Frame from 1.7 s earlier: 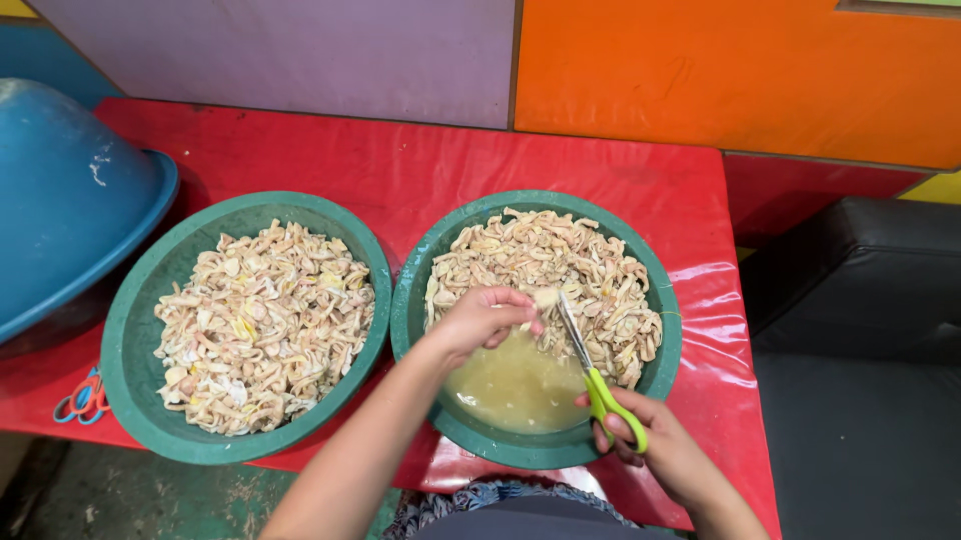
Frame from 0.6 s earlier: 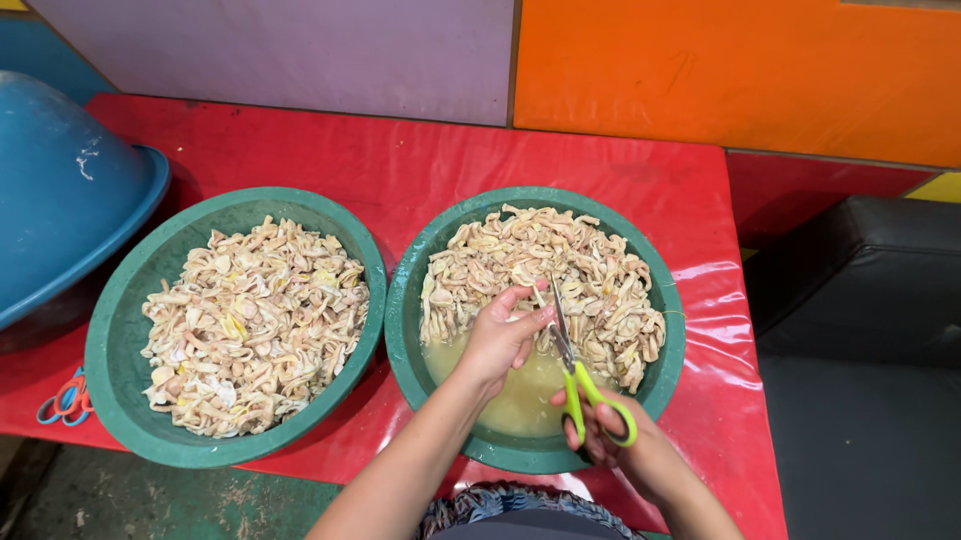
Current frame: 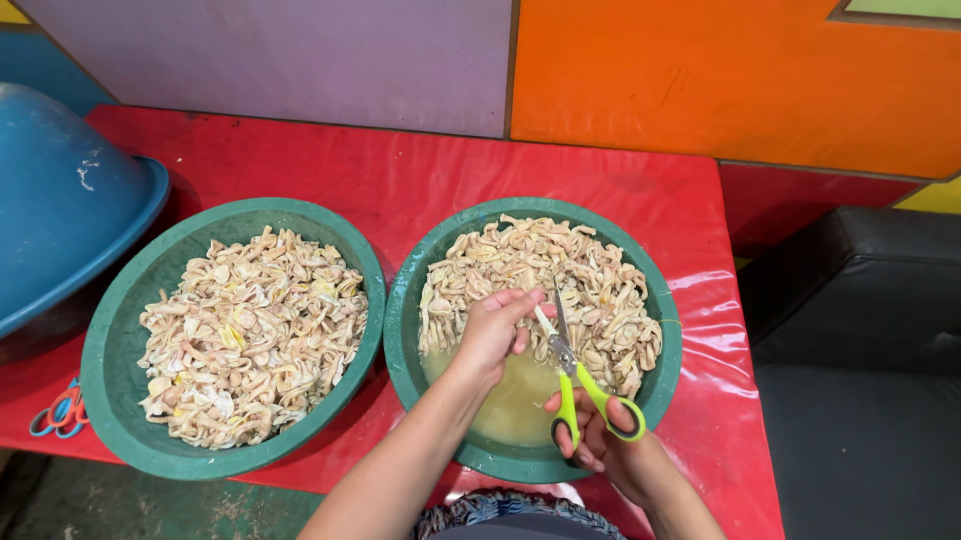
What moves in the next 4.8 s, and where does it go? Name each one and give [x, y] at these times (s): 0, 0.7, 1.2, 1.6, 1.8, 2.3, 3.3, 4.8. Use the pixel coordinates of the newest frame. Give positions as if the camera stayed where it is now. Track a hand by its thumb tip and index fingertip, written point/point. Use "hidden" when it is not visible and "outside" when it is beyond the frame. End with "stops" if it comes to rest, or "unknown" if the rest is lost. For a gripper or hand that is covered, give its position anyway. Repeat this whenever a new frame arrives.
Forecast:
green-handled scissors: [574, 368] [574, 355] [570, 362] [576, 357] [593, 360] [608, 361] [567, 393] [587, 375]
pale intestine piece: [542, 316] [550, 302] [544, 296] [525, 327] hidden hidden hidden hidden
left hand: [535, 294]/[539, 305] [544, 286]/[558, 293] [547, 300]/[549, 304] [520, 327]/[521, 325] [477, 333]/[475, 333] [515, 318]/[507, 317] [530, 297]/[532, 293] [529, 288]/[539, 289]
right hand: [615, 396]/[551, 406] [602, 401]/[556, 385] [578, 405]/[559, 398] [585, 397]/[565, 392] [601, 402]/[579, 395] [610, 404]/[587, 395] [589, 441]/[554, 430] [644, 423]/[570, 414]

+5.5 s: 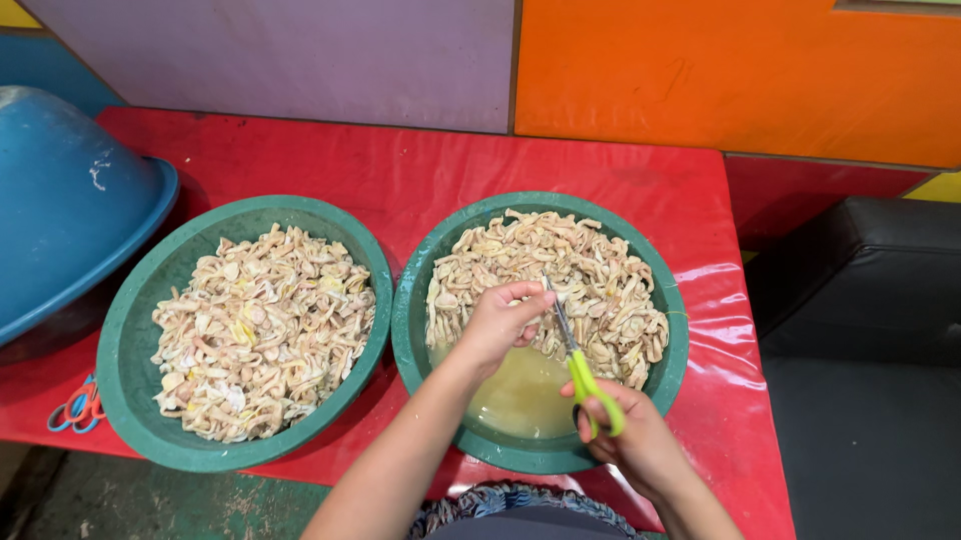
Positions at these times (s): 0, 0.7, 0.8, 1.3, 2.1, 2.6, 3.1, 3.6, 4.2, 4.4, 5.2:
green-handled scissors: [574, 354] [609, 365] [611, 363] [603, 371] [569, 372] [596, 337] [596, 338] [570, 355] [571, 342] [574, 348] [573, 338]
pale intestine piece: hidden [536, 364] [518, 345] [530, 348] [530, 322] [543, 308] [529, 292] [535, 301] [543, 280] [543, 283] [534, 305]
left hand: [548, 295]/[550, 302] [541, 344]/[545, 357] [534, 322]/[536, 329] [553, 336]/[551, 340] [544, 307]/[550, 297] [550, 296]/[574, 285] [526, 270]/[539, 256] [541, 276]/[546, 281] [540, 263]/[550, 259] [542, 258]/[548, 261] [554, 287]/[558, 291]
right hand: [587, 400]/[566, 394] [634, 398]/[589, 400] [635, 398]/[589, 398] [620, 408]/[583, 404] [592, 416]/[555, 404] [666, 359]/[584, 380] [662, 360]/[587, 378] [598, 398]/[552, 385] [581, 388]/[555, 378] [583, 398]/[561, 386] [587, 379]/[563, 375]

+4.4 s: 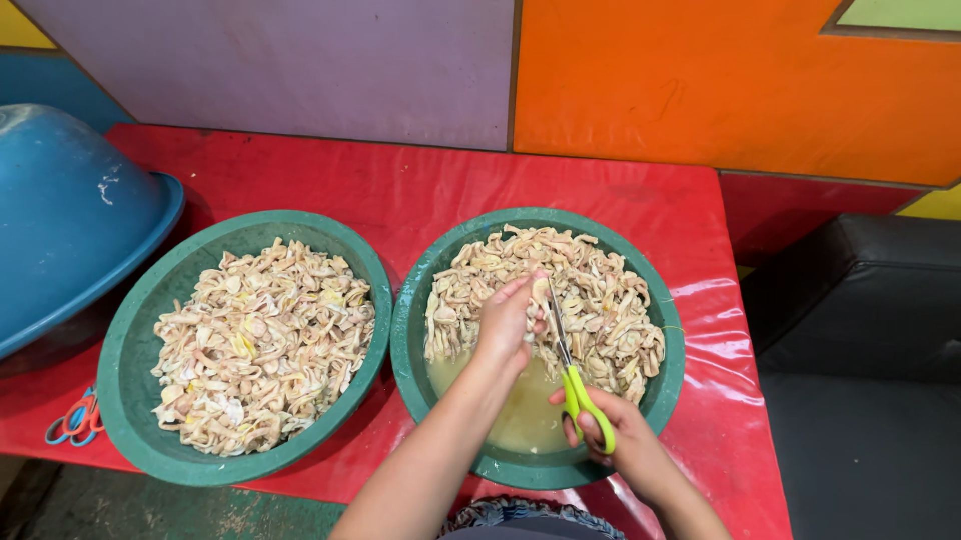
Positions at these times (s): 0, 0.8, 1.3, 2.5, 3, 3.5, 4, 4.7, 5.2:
green-handled scissors: [569, 366] [568, 357] [593, 363] [598, 371] [566, 407] [568, 408] [567, 379] [602, 357] [587, 376]
pale intestine piece: [539, 301] [530, 323] hidden hidden hidden hidden hidden hidden hidden
pale intestine piece: hidden hidden hidden hidden [496, 338] [509, 324] [527, 342] [532, 327] [527, 328]
left hand: [538, 276]/[544, 279] [549, 305]/[554, 309] [483, 340]/[481, 336] [502, 385]/[505, 379] [513, 311]/[522, 302] [524, 302]/[521, 292] [546, 328]/[542, 302] [524, 303]/[547, 292] [523, 299]/[525, 306]
right hand: [577, 416]/[556, 404] [582, 398]/[558, 393] [598, 406]/[580, 400] [598, 416]/[580, 405] [590, 456]/[553, 447] [598, 457]/[558, 446] [598, 422]/[555, 415] [669, 372]/[598, 399] [651, 404]/[565, 421]

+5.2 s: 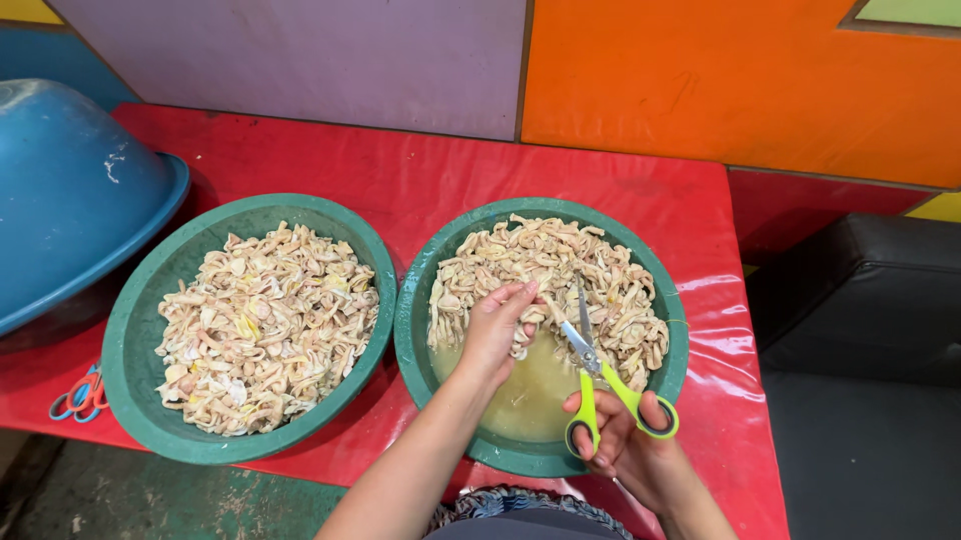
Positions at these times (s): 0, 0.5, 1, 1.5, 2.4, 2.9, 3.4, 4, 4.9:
green-handled scissors: [593, 364] [588, 368] [588, 364] [588, 370] [575, 359] [598, 356] [608, 358] [603, 358] [571, 377]
pale intestine piece: [533, 316] [544, 313] [547, 311] [552, 299] [537, 321] [532, 339] hidden hidden hidden
left hand: [530, 288]/[532, 295] [543, 292]/[543, 289] [543, 294]/[546, 297] [540, 282]/[545, 284] [547, 298]/[556, 305] [535, 339]/[535, 340] [539, 375]/[533, 374] [536, 408]/[550, 402] [507, 351]/[503, 353]
right hand: [657, 393]/[570, 408] [641, 404]/[564, 408] [635, 400]/[561, 401] [636, 409]/[557, 406] [587, 403]/[564, 397] [613, 394]/[588, 394] [618, 401]/[592, 395] [601, 396]/[582, 389] [567, 415]/[549, 408]

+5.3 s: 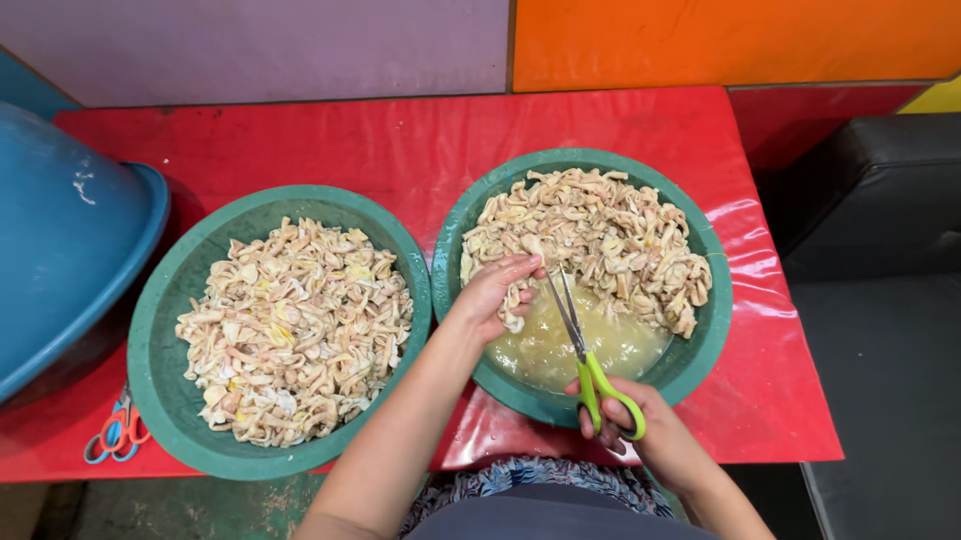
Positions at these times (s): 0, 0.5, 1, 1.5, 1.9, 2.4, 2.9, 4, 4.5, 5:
green-handled scissors: [584, 357] [560, 341] [563, 317] [591, 320] [606, 316] [593, 330] [581, 331] [579, 311] [582, 291] [578, 313]
pale intestine piece: [518, 297] [519, 292] [527, 293] [536, 294] [508, 267] [523, 265] [513, 264] [537, 292] [556, 275] [538, 258]
left hand: [533, 261]/[536, 263] [530, 257]/[529, 262] [540, 265]/[548, 268] [537, 250]/[552, 250] [521, 263]/[515, 263] [539, 245]/[541, 251] [524, 229]/[530, 216] [553, 264]/[562, 241] [557, 252]/[571, 257] [544, 219]/[548, 226]
right hand: [603, 401]/[569, 393] [562, 387]/[550, 371] [595, 344]/[546, 351] [647, 346]/[568, 358] [633, 353]/[583, 352] [610, 369]/[574, 363] [612, 371]/[566, 367] [617, 348]/[558, 345] [603, 331]/[560, 323] [586, 361]/[561, 343]

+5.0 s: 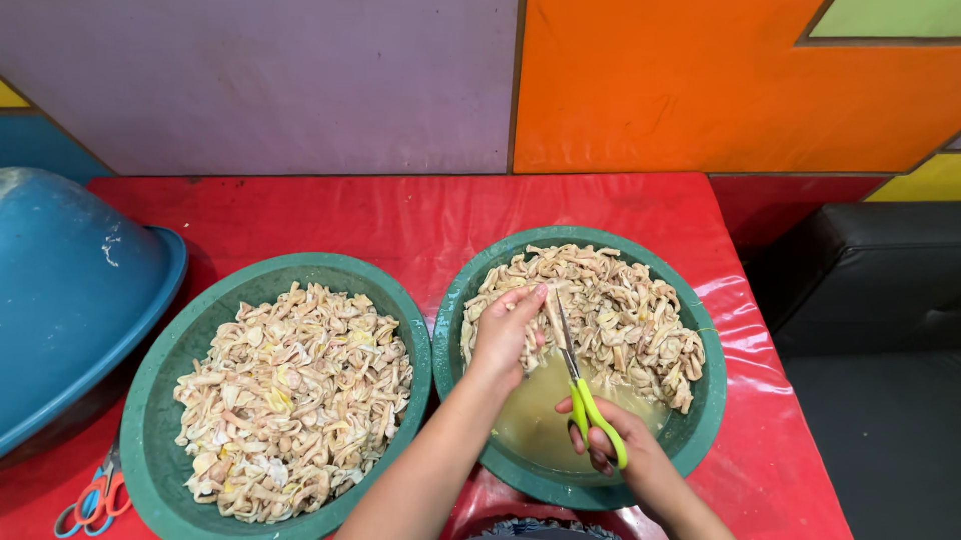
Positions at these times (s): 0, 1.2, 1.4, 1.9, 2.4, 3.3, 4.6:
green-handled scissors: [577, 381] [577, 361] [580, 369] [587, 356] [585, 359] [602, 377] [683, 397]
pale intestine piece: [538, 327] [540, 312] [539, 302] [547, 305] [540, 315] [554, 344] hidden
left hand: [542, 290]/[547, 296] [534, 283]/[543, 288] [526, 275]/[533, 281] [554, 285]/[562, 291] [542, 285]/[547, 289] [554, 319]/[558, 325] [563, 396]/[566, 389]
right hand: [586, 431]/[561, 412] [618, 407]/[559, 389] [623, 417]/[562, 396] [628, 410]/[566, 385] [637, 394]/[575, 402] [627, 411]/[597, 423] [704, 424]/[667, 439]

